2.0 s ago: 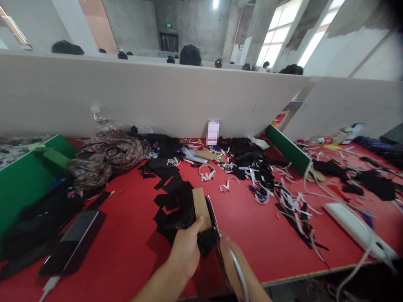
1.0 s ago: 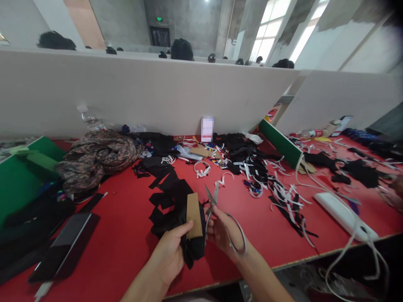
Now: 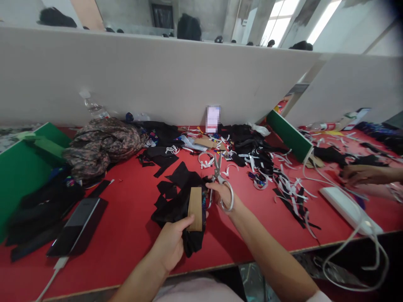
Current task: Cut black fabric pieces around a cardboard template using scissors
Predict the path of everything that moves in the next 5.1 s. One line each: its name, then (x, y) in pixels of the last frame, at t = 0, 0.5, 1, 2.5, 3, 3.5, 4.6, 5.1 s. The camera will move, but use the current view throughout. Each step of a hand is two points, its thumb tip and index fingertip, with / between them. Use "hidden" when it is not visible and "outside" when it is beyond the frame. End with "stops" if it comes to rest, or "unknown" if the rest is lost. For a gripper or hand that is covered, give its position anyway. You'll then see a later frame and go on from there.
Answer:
large silver scissors: (219, 179) (215, 185) (218, 184) (217, 167) (220, 167) (223, 167) (229, 172) (231, 184)
rectangular cardboard template: (195, 209) (196, 209) (198, 207) (196, 189) (194, 186) (192, 183) (197, 178) (182, 178)
black fabric piece: (184, 216) (184, 216) (187, 213) (186, 204) (185, 202) (183, 200) (186, 195) (195, 182)
left hand: (198, 215)/(198, 205) (196, 214)/(195, 203) (193, 212)/(198, 205) (206, 218)/(226, 224) (202, 190)/(235, 179) unknown
right hand: (206, 184)/(209, 178) (201, 193)/(204, 183) (203, 192)/(208, 181) (204, 174)/(208, 166) unknown

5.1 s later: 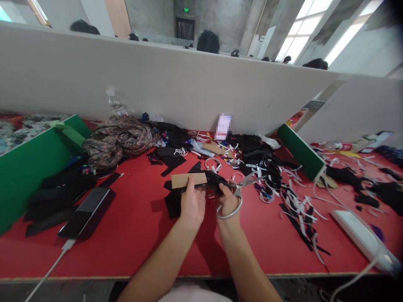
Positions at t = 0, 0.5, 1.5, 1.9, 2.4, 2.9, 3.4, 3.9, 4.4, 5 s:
large silver scissors: (237, 191) (249, 201) (217, 188) (213, 191) (219, 177) (221, 176) (212, 223) (210, 216) (211, 215) (210, 212)
rectangular cardboard template: (189, 180) (179, 188) (182, 204) (182, 207) (176, 201) (172, 195) (185, 159) (186, 172) (189, 175) (186, 176)
black fabric piece: (201, 185) (200, 193) (195, 217) (197, 220) (195, 213) (195, 208) (197, 166) (199, 171) stops
left hand: (192, 175)/(197, 173) (185, 187)/(187, 183) (187, 204)/(193, 201) (188, 207)/(193, 204) (181, 201)/(186, 198) (177, 194)/(181, 192) (189, 156)/(192, 153) (190, 169)/(190, 166) (193, 172)/(195, 172) (190, 172)/(192, 171)
right hand: (222, 184)/(230, 181) (230, 196)/(237, 193) (206, 197)/(206, 190) (203, 199)/(203, 191) (209, 187)/(209, 179) (212, 179)/(212, 177) (217, 219)/(203, 228) (217, 209)/(200, 217) (218, 206)/(200, 217) (218, 207)/(202, 221)

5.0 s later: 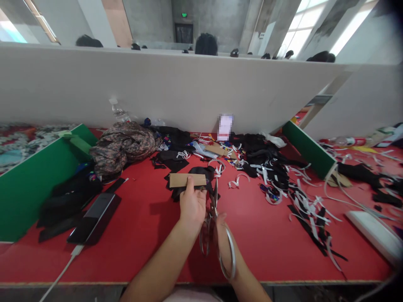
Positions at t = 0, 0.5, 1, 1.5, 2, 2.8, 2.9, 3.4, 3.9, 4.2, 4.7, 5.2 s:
large silver scissors: (214, 216) (214, 221) (214, 220) (216, 222) (218, 223) (215, 222) (216, 225) (212, 227) (209, 225) (208, 223) stops
left hand: (192, 176)/(194, 174) (192, 176)/(192, 174) (191, 177)/(192, 174) (190, 177)/(191, 175) (190, 177)/(192, 174) (188, 177)/(192, 174) (188, 178)/(191, 175) (185, 182)/(189, 176) stops
right hand: (221, 211)/(206, 225) (222, 216)/(206, 227) (222, 217)/(205, 226) (228, 217)/(207, 226) (229, 216)/(208, 226) (232, 218)/(206, 228) (231, 220)/(207, 231) (226, 225)/(204, 235) (218, 222)/(201, 234) (220, 222)/(200, 230) (219, 220)/(200, 229) (218, 219)/(201, 229)

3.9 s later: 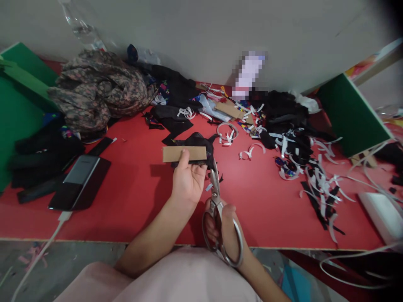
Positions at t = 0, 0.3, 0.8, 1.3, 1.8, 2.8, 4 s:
large silver scissors: (217, 204) (216, 201) (217, 200) (217, 200) (218, 198) (218, 195) (219, 190)
right hand: (230, 204)/(206, 211) (232, 204)/(206, 207) (233, 201)/(206, 206) (231, 200)/(206, 206) (233, 200)/(206, 202) (233, 196)/(206, 200) (233, 190)/(208, 196)

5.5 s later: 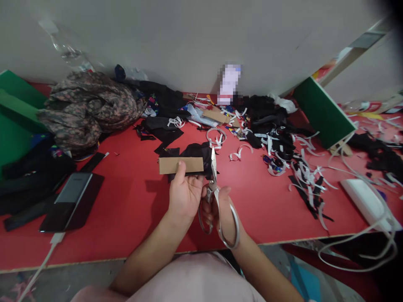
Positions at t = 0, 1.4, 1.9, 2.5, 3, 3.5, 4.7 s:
large silver scissors: (215, 189) (220, 186) (221, 186) (220, 187) (222, 184) (224, 180) (223, 188)
black fabric piece: (199, 155) (203, 157) (204, 157) (204, 157) (206, 158) stops
right hand: (226, 186)/(204, 196) (232, 186)/(207, 190) (230, 185)/(208, 191) (230, 189)/(209, 193) (235, 186)/(210, 190) (236, 183)/(214, 193) (238, 188)/(213, 196)

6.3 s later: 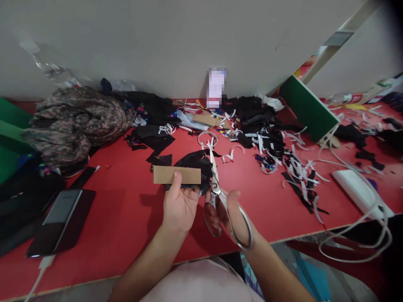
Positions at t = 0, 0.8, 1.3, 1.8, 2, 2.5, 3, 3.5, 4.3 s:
large silver scissors: (217, 190) (218, 193) (220, 193) (220, 192) (220, 191) (220, 190) (222, 190) (225, 187) (227, 180)
left hand: (179, 171)/(185, 164) (180, 173)/(185, 164) (182, 173)/(188, 165) (183, 174)/(188, 165) (182, 174)/(187, 165) (183, 175)/(189, 165) (184, 174)/(189, 164) (181, 174)/(188, 164) (188, 171)/(191, 167)
right hand: (233, 190)/(208, 200) (234, 190)/(209, 204) (238, 190)/(209, 202) (241, 189)/(210, 203) (242, 189)/(210, 202) (243, 188)/(211, 202) (241, 187)/(211, 199) (242, 184)/(213, 195) (232, 191)/(234, 178)

